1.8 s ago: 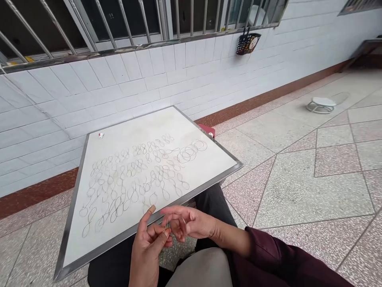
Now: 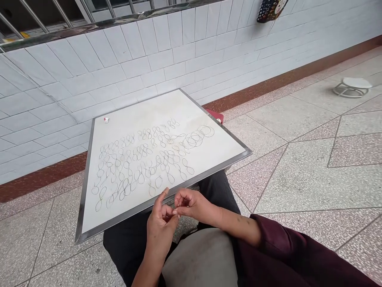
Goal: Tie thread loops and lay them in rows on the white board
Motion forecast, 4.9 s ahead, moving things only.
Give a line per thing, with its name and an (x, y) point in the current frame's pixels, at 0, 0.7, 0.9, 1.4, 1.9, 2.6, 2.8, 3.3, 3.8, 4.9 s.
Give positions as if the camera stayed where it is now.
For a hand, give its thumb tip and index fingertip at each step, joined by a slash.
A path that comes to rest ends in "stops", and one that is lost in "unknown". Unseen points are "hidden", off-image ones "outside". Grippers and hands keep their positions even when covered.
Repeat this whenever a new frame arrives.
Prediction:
thin thread loop: (173, 211) (171, 205) (170, 203) (169, 203) (167, 208) (164, 214) (165, 214) (164, 214) (162, 217) (161, 210)
left hand: (180, 211)/(166, 190) (173, 206)/(159, 188) (174, 206)/(158, 187) (169, 208)/(163, 190) (166, 212)/(154, 192) (168, 215)/(155, 198) (170, 217)/(160, 199) (161, 211)/(150, 199) (159, 211)/(149, 196) (155, 206)/(152, 193)
right hand: (173, 213)/(178, 207) (173, 201)/(175, 203) (170, 200)/(174, 201) (170, 199)/(172, 202) (168, 206)/(169, 205) (166, 212)/(162, 212) (162, 214)/(165, 213) (163, 209)/(163, 205) (161, 221)/(165, 223) (164, 211)/(166, 213)

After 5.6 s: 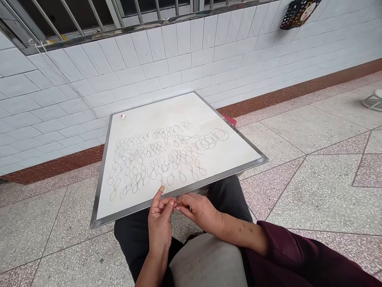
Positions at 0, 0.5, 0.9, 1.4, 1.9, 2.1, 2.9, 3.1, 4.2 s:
thin thread loop: (175, 205) (176, 205) (177, 205) (179, 204) (179, 201) (178, 202) (181, 203) (182, 207) (200, 170)
left hand: (172, 200)/(163, 186) (172, 201)/(162, 187) (179, 202)/(164, 187) (180, 203)/(168, 189) (179, 201)/(172, 191) (180, 203)/(172, 192) (182, 204)/(175, 190) (183, 208)/(177, 195) (183, 201)/(176, 193)
right hand: (178, 207)/(178, 209) (179, 208)/(178, 209) (178, 204)/(179, 203) (180, 201)/(179, 204) (180, 200)/(179, 204) (179, 200)/(179, 204) (181, 200)/(181, 202) (181, 202)/(181, 204) (200, 168)/(202, 168)

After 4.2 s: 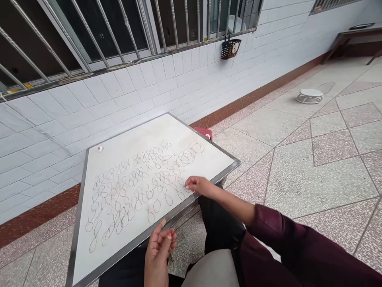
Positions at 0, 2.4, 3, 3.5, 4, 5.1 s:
thin thread loop: hidden (183, 159) (195, 164) (193, 180) (177, 195) (169, 231)
right hand: (183, 188)/(186, 187) (186, 160)/(185, 159) (198, 166)/(197, 167) (194, 180)/(194, 181) (182, 193)/(180, 196) (176, 230)/(169, 229)

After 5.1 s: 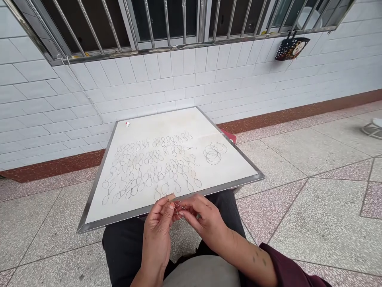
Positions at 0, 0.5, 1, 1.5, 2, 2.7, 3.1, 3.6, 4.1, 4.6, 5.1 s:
thin thread loop: (177, 208) (175, 211) (175, 210) (174, 211) (169, 207) (175, 208) (178, 210) (177, 214) (176, 211) (176, 215) (175, 217)
left hand: (173, 204)/(174, 196) (171, 209)/(172, 201) (171, 208)/(172, 201) (172, 208)/(172, 205) (168, 205)/(165, 200) (179, 213)/(171, 200) (177, 209)/(172, 202) (176, 210)/(169, 199) (176, 211)/(169, 198) (175, 213)/(171, 202) (174, 210)/(171, 203)
right hand: (183, 211)/(178, 206) (181, 217)/(175, 213) (184, 216)/(173, 213) (184, 220)/(172, 215) (178, 215)/(174, 216) (183, 213)/(179, 213) (184, 213)/(180, 213) (181, 217)/(176, 210) (178, 220)/(174, 208) (176, 221)/(174, 213) (174, 223)/(175, 213)

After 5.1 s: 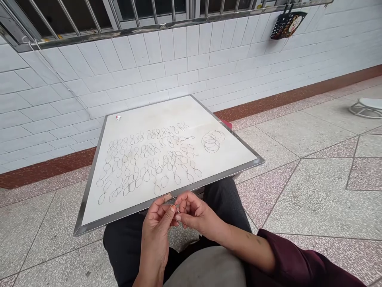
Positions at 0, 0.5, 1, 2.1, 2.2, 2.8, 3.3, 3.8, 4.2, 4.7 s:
left hand: (175, 204)/(171, 197) (178, 204)/(173, 195) (177, 206)/(175, 197) (180, 210)/(173, 197) (179, 209)/(172, 196) (177, 214)/(171, 194) (177, 213)/(170, 193) (180, 212)/(168, 194) (181, 217)/(169, 199) (181, 219)/(166, 201)
right hand: (176, 218)/(177, 207) (176, 218)/(179, 207) (179, 212)/(179, 207) (178, 209)/(182, 207) (178, 209)/(181, 209) (177, 204)/(181, 208) (176, 204)/(181, 205) (177, 205)/(181, 205) (181, 211)/(182, 209) (182, 219)/(178, 212)

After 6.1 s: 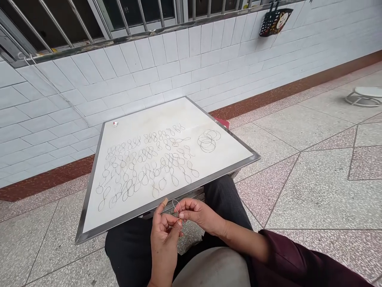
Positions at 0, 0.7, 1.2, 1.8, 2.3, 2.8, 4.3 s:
thin thread loop: (178, 211) (187, 197) (200, 175) (198, 160) (203, 164) (206, 167) (184, 192)
left hand: (180, 217)/(166, 201) (186, 195)/(174, 185) (184, 196)/(178, 190) (184, 201)/(181, 197) (186, 201)/(182, 197) (189, 193)/(183, 189) (183, 190)/(175, 180)
right hand: (179, 217)/(177, 212) (185, 192)/(185, 191) (198, 171)/(197, 170) (201, 163)/(198, 160) (203, 165)/(203, 165) (207, 165)/(204, 164) (186, 194)/(186, 196)

